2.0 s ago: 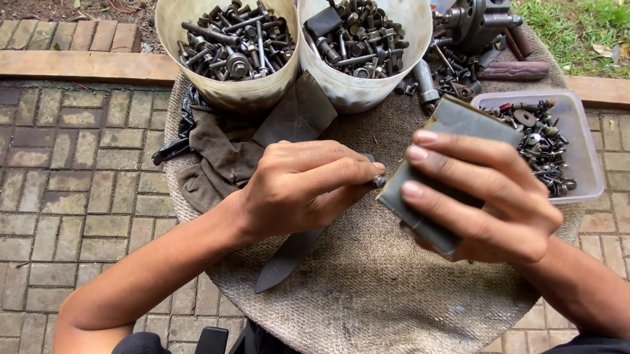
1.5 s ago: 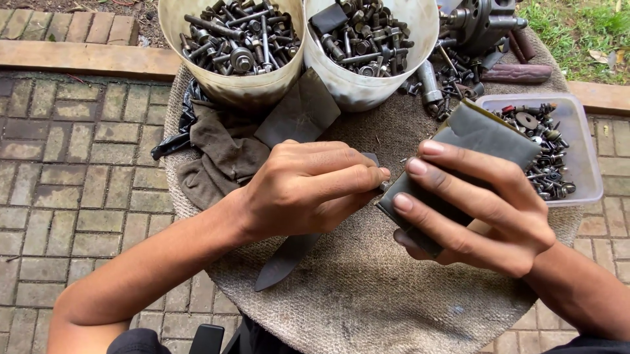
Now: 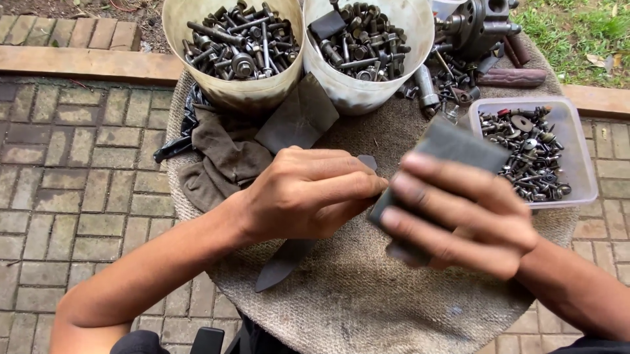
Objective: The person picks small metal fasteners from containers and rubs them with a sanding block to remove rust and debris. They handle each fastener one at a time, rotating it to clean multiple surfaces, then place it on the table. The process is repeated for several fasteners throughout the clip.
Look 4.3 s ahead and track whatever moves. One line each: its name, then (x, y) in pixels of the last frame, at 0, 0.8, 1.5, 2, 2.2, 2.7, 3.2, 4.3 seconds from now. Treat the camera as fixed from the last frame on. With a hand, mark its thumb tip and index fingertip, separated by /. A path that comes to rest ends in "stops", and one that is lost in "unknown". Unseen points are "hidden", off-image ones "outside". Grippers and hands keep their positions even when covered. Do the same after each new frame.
dark gray sanding block: (440, 189) (428, 216) (425, 217) (422, 226) (439, 197) (439, 198) (441, 199) (422, 224)
left hand: (376, 192)/(379, 190) (379, 200)/(378, 191) (378, 202)/(377, 195) (378, 205)/(375, 200) (384, 200)/(373, 199) (381, 202)/(377, 198) (383, 203)/(375, 202) (382, 209)/(374, 205)
right hand: (396, 241)/(386, 211) (403, 252)/(379, 230) (412, 247)/(380, 228) (438, 225)/(387, 220) (404, 236)/(384, 220) (412, 235)/(384, 224) (415, 230)/(385, 222) (417, 231)/(380, 234)

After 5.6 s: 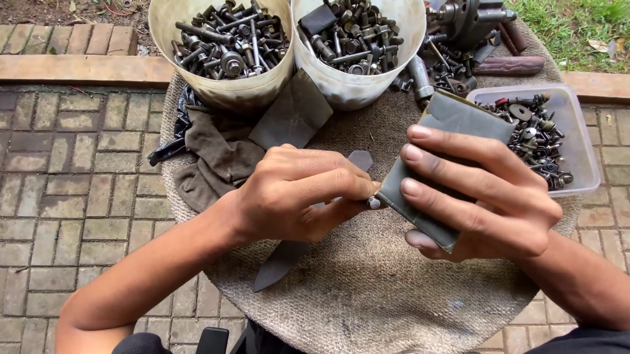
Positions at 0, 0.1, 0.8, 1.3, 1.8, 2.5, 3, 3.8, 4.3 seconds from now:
dark gray sanding block: (446, 170) (456, 164) (422, 205) (416, 204) (415, 207) (417, 203) (420, 200) (403, 216) (401, 212)
left hand: (373, 199)/(371, 195) (372, 197)/(371, 191) (372, 191)/(362, 191) (363, 190)/(350, 202) (367, 194)/(354, 200) (367, 191)/(351, 199) (371, 189)/(350, 197) (366, 197)/(361, 191) (366, 190)/(372, 186)
right hand: (411, 236)/(408, 180) (418, 240)/(417, 180) (393, 249)/(371, 226) (401, 243)/(367, 225) (411, 235)/(371, 227) (411, 228)/(371, 217) (400, 242)/(371, 221) (423, 228)/(380, 221) (388, 251)/(365, 233)

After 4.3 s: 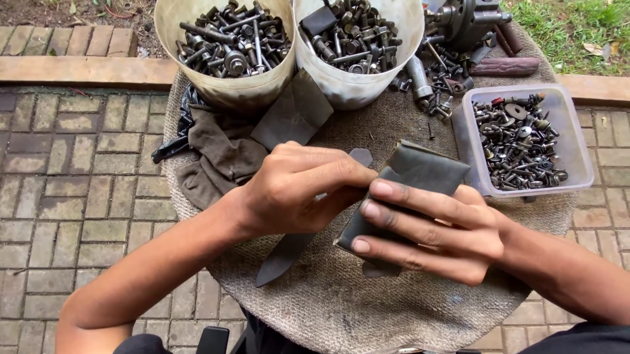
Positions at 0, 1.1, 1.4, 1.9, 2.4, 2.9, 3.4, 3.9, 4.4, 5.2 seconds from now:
dark gray sanding block: (403, 206) (425, 168) (416, 183) (482, 117) (427, 185) (424, 192) (425, 196) (422, 198) (426, 188) (417, 209)
right hand: (390, 244)/(367, 226) (388, 228)/(372, 203) (394, 226)/(374, 205) (434, 195)/(443, 133) (401, 231)/(384, 207) (394, 240)/(381, 210) (392, 241)/(378, 214) (403, 233)/(375, 217) (400, 226)/(378, 213) (409, 228)/(371, 224)

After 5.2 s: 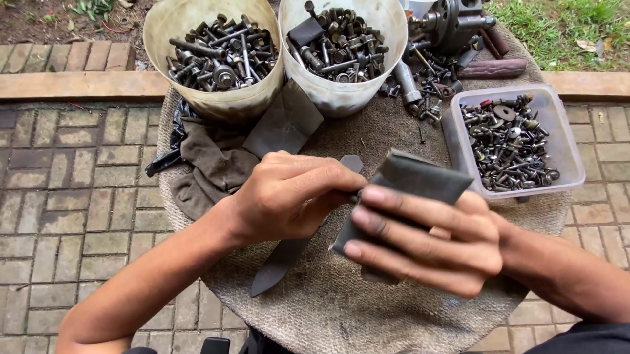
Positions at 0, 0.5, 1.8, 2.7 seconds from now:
dark gray sanding block: (403, 214) (402, 214) (406, 197) (477, 106)
right hand: (396, 234)/(358, 231) (399, 235)/(361, 232) (404, 225)/(368, 214) (440, 169)/(439, 111)

